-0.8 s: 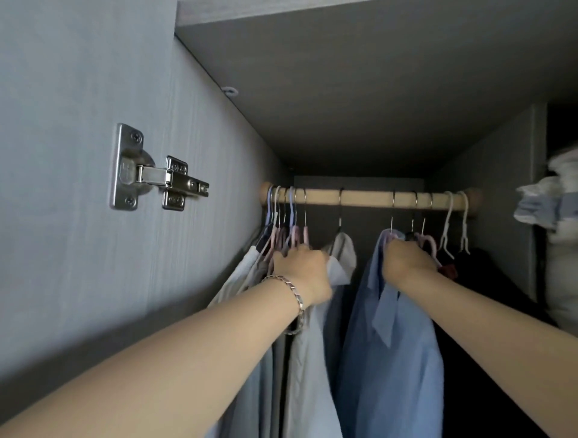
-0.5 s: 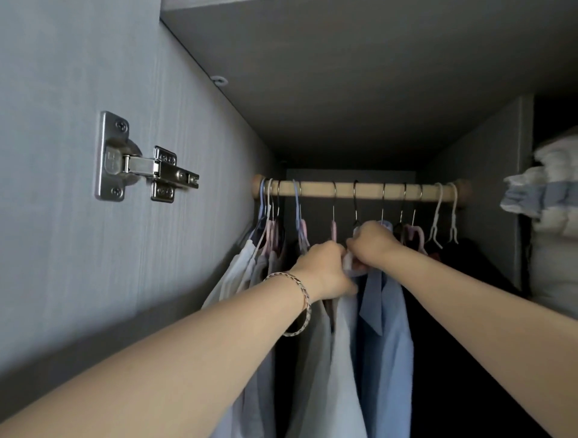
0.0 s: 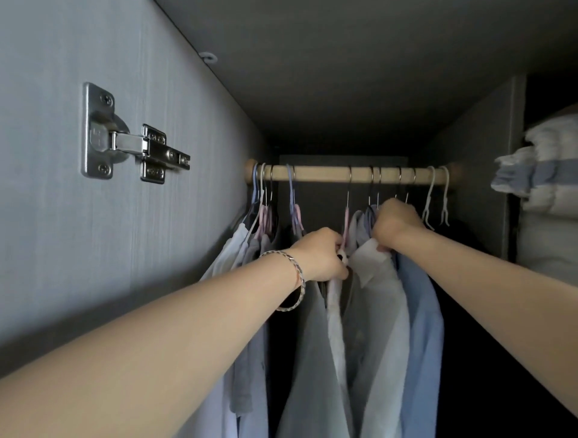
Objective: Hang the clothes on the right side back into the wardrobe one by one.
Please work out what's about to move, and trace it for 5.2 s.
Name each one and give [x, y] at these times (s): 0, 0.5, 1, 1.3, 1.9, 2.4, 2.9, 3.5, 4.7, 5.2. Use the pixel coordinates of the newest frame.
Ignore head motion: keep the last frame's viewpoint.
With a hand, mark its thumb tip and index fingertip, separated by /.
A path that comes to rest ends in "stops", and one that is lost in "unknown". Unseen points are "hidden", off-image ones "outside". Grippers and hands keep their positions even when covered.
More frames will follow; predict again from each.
blue collared shirt: [421, 343] [402, 254] stops
white collared shirt: [379, 339] [391, 374] stops
cream cable-knit cardigan: [337, 343] [354, 349] [375, 356] stops
dark olive garment: [309, 319] [309, 319] [306, 314] [338, 317] [354, 327] [354, 327] [354, 327] [354, 327] [354, 327] hidden
gray-green T-shirt: [312, 370] [292, 373] [293, 338] [284, 333] [318, 326] [315, 335] [354, 321] [318, 338] outside outside
gray knit top: [248, 370] [248, 370] [248, 370] [248, 370] [268, 313] [286, 321] [316, 321] [289, 330] [281, 422] [281, 422]
pale lavender T-shirt: [215, 406] [215, 406] [215, 406] [219, 372] [223, 335] [257, 338] [255, 346] [277, 350] stops
left hand: [348, 275]/[345, 266] [299, 252]/[301, 247] [333, 244]/[310, 249] [305, 232]/[300, 238] [251, 256]/[251, 243] [288, 246]/[278, 253] [265, 242]/[269, 224] [252, 239]/[259, 232] outside unknown
right hand: [380, 242]/[385, 229] [344, 231]/[341, 227] [312, 235]/[315, 233] [332, 230]/[345, 216] [264, 225]/[268, 233] [292, 222]/[296, 214] [326, 213]/[323, 209] [292, 236]/[295, 225] outside unknown

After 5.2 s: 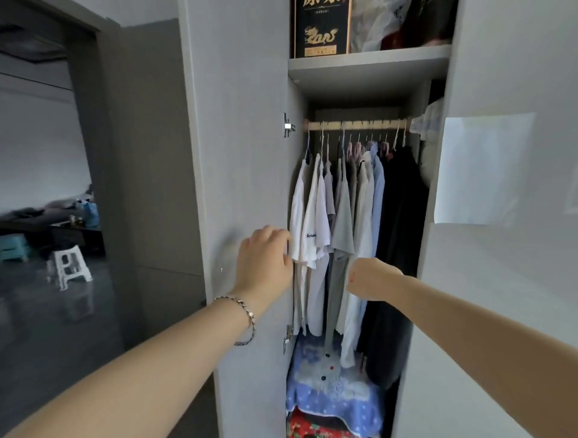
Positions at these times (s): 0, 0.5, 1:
gray wardrobe door: [242, 212] [250, 225] [337, 201]
left hand: [280, 249]/[288, 232] [235, 275]/[219, 266] [385, 260]/[366, 253]
right hand: [353, 281]/[359, 284] [355, 324]/[363, 332] [450, 307]/[445, 309]

